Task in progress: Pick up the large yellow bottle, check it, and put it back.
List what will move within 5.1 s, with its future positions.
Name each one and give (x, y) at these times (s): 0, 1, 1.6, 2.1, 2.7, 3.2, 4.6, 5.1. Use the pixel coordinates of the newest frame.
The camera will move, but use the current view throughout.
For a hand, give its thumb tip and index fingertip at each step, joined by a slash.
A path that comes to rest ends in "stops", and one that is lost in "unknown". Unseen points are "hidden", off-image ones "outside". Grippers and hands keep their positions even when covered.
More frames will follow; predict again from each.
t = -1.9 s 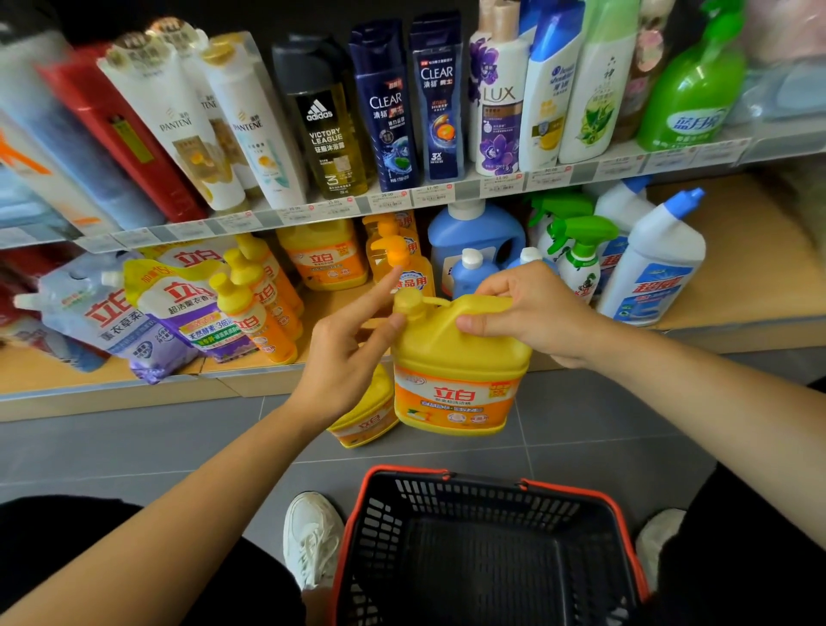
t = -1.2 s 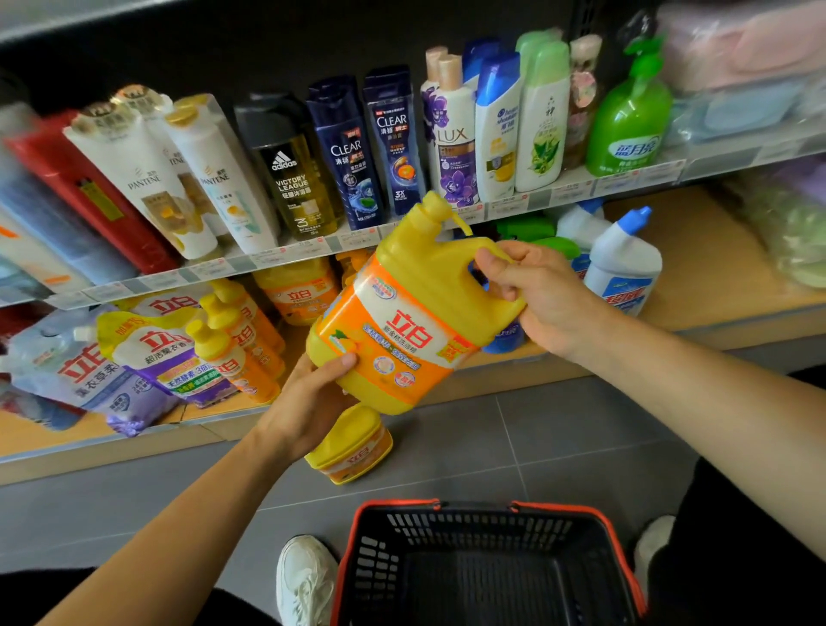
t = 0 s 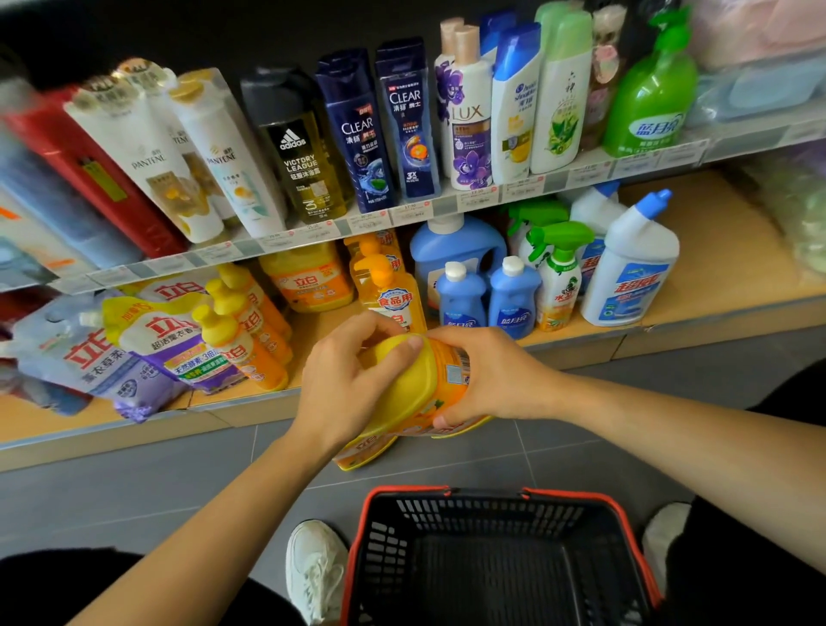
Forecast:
large yellow detergent jug with orange label: (419, 387) (423, 361) (420, 359) (435, 349) (434, 318) (414, 339) (392, 446) (391, 448)
left hand: (414, 336)/(407, 335) (386, 336)/(376, 319) (370, 335)/(375, 315) (366, 343)/(364, 313) (403, 379)/(414, 391) (360, 369)/(365, 374) (381, 427)/(385, 412) (311, 300)/(291, 292)
right hand: (428, 424)/(413, 333) (437, 382)/(432, 315) (436, 386)/(428, 309) (438, 359)/(436, 305) (456, 306)/(454, 267) (458, 331)/(461, 275) (389, 316)/(396, 277) (377, 312)/(397, 276)

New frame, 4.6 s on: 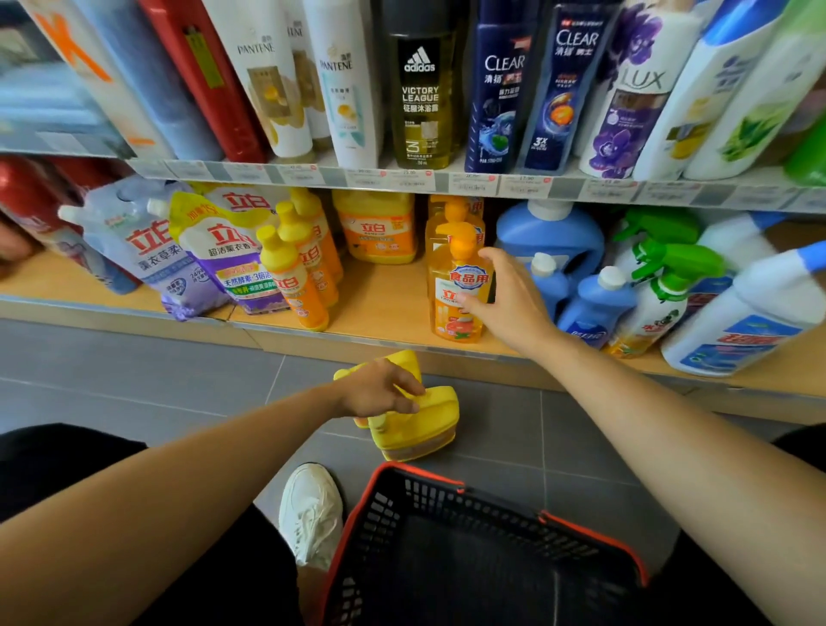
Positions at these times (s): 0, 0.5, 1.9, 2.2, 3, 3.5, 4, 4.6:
large yellow detergent jug with orange label: (376, 225) (374, 222) (390, 246) (382, 265) (420, 371) (599, 463) (675, 464) (730, 506)
left hand: (415, 405)/(421, 390) (375, 251)/(356, 236) (412, 267)/(369, 243) (399, 281)/(360, 251) (425, 383)/(418, 271) (535, 448)/(546, 343) (596, 387)/(609, 343) (605, 412)/(628, 363)
right hand: (458, 294)/(478, 253) (444, 286)/(476, 252) (452, 293)/(484, 248) (465, 305)/(485, 243) (473, 301)/(470, 253) (583, 416)/(632, 388) (624, 400)/(678, 387) (652, 411)/(693, 392)

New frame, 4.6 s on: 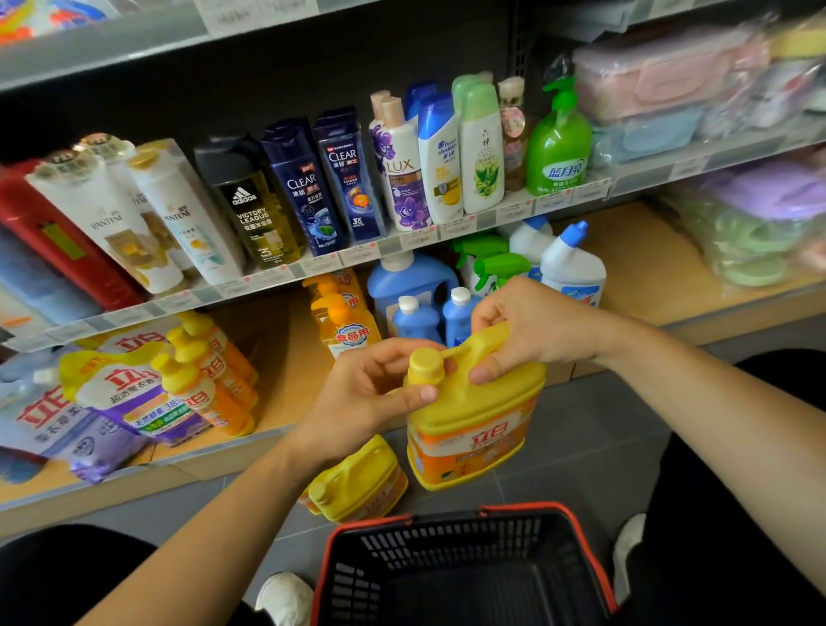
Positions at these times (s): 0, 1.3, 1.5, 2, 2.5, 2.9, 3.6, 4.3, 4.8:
large yellow detergent jug with orange label: (472, 408) (448, 420) (447, 433) (442, 425) (428, 406) (413, 347) (386, 317) (391, 411) (382, 429)
left hand: (430, 389)/(438, 350) (410, 394)/(421, 379) (424, 396)/(421, 397) (389, 370)/(405, 379) (384, 372)/(387, 346) (346, 355)/(355, 349) (334, 343)/(331, 320) (391, 424)/(364, 351) (368, 360)/(367, 375)
right hand: (463, 376)/(486, 353) (424, 403)/(444, 374) (422, 419)/(441, 393) (422, 398)/(438, 381) (420, 362)/(440, 354) (450, 304)/(457, 297) (474, 269)/(454, 275) (407, 438)/(393, 359) (385, 461)/(384, 373)

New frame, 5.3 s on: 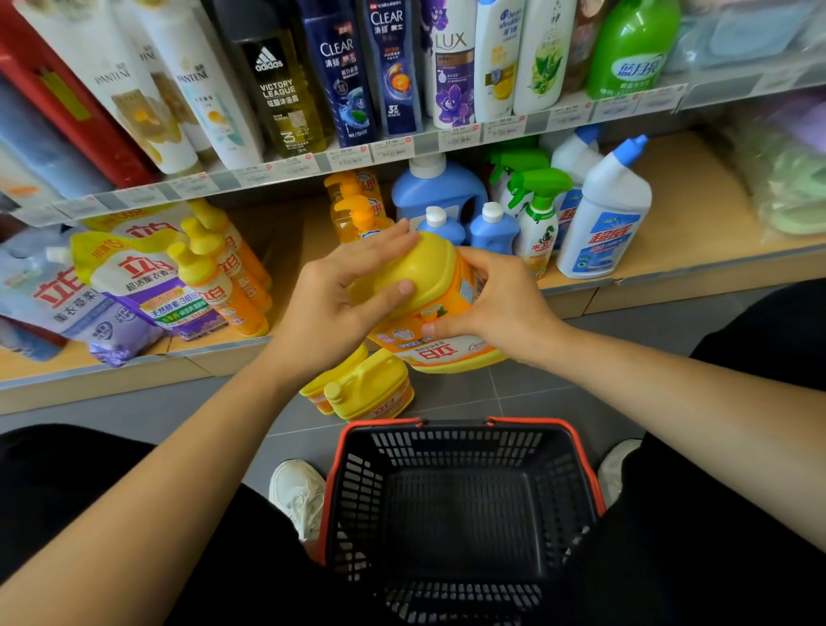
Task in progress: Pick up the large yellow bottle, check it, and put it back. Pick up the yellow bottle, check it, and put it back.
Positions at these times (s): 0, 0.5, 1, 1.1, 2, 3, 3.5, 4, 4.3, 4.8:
large yellow detergent jug with orange label: (423, 306) (420, 305) (424, 291) (427, 286) (444, 274) (349, 298) (239, 386) (270, 436) (284, 429) (284, 430)
left hand: (409, 285)/(409, 235) (395, 267)/(386, 269) (362, 252)/(377, 237) (350, 251)/(366, 239) (349, 265)/(342, 244) (273, 320)/(267, 330) (206, 364)/(184, 361) (263, 395)/(255, 399) (274, 386)/(270, 383) (230, 276)/(198, 272)
right hand: (420, 328)/(433, 263) (428, 332)/(432, 254) (434, 316)/(443, 234) (437, 310)/(447, 229) (449, 278)/(463, 227) (394, 286)/(396, 248) (344, 377)/(343, 355) (354, 382)/(353, 367) stops

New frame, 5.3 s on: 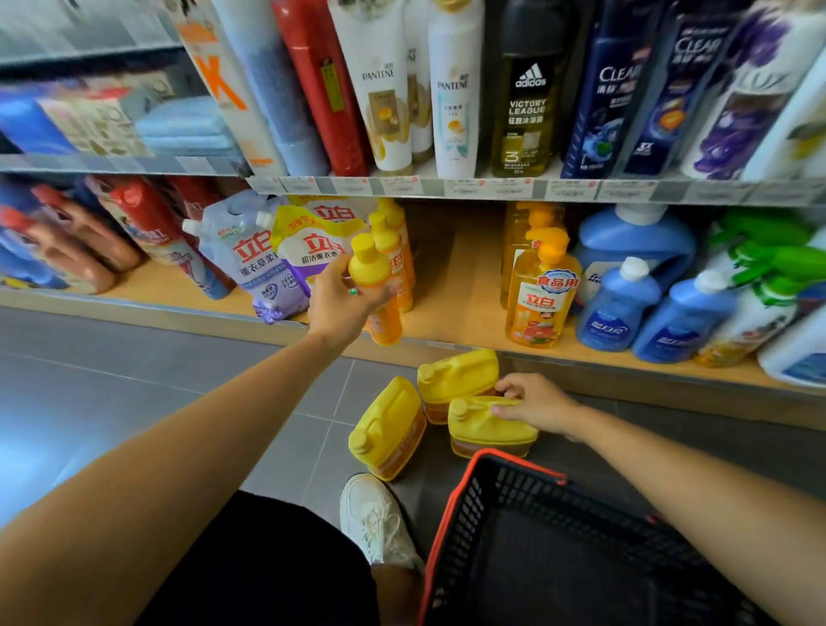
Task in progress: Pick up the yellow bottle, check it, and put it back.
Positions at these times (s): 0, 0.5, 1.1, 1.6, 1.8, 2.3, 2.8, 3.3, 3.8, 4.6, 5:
slim yellow bottle with orange label: (376, 289) (509, 328) (567, 341) (561, 320) (556, 316) (558, 307) (565, 300) (576, 289) (578, 294) (635, 355) (622, 379)
left hand: (395, 287)/(369, 264) (514, 321)/(500, 278) (546, 282)/(532, 276) (508, 280)/(500, 278) (509, 270)/(496, 271) (503, 287)/(497, 268) (506, 278)/(495, 272) (531, 264)/(513, 252) (540, 256)/(526, 238) (650, 341)/(657, 286) (631, 326)/(652, 275)
right hand: (489, 411)/(493, 393) (495, 420)/(504, 344) (589, 441)/(624, 393) (619, 378)/(616, 352) (636, 350)/(628, 335) (645, 345)/(624, 332) (649, 343)/(632, 327) (671, 321)/(640, 313) (653, 330)/(618, 343) (594, 396)/(611, 339) (599, 419)/(581, 357)

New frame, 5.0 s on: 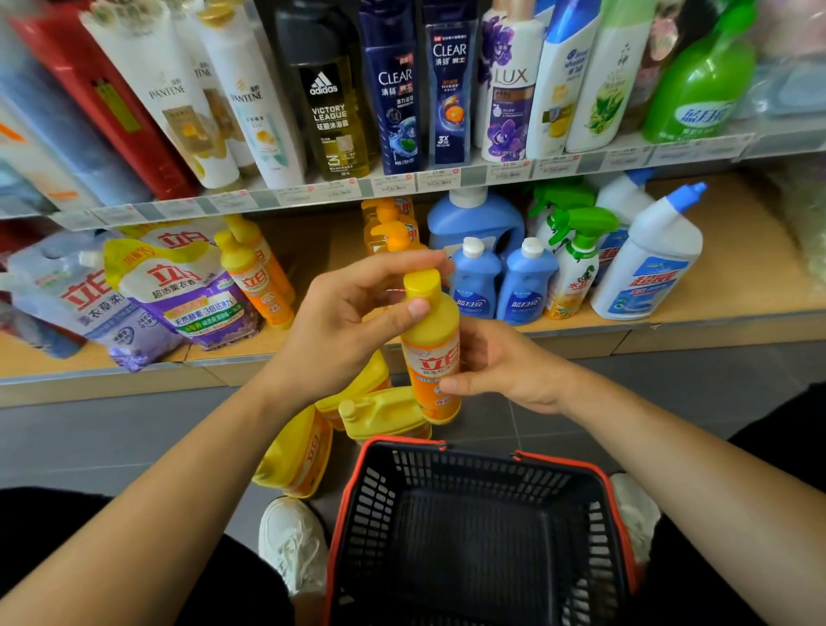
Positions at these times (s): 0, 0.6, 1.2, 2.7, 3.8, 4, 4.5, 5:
slim yellow bottle with orange label: (431, 347) (436, 372) (454, 359) (447, 396) (452, 387) (463, 358) (472, 306) (431, 336)
left hand: (422, 298)/(432, 250) (424, 295)/(440, 264) (426, 297)/(419, 252) (404, 277)/(420, 279) (422, 330)/(421, 277) (416, 351)/(419, 305) (440, 391)/(432, 345) (431, 348)/(416, 297)
right hand: (439, 387)/(417, 335) (431, 343)/(408, 314) (425, 344)/(431, 301) (436, 365)/(409, 344) (433, 345)/(423, 324) (436, 343)/(438, 309) (514, 260)/(502, 268) (437, 378)/(435, 311)

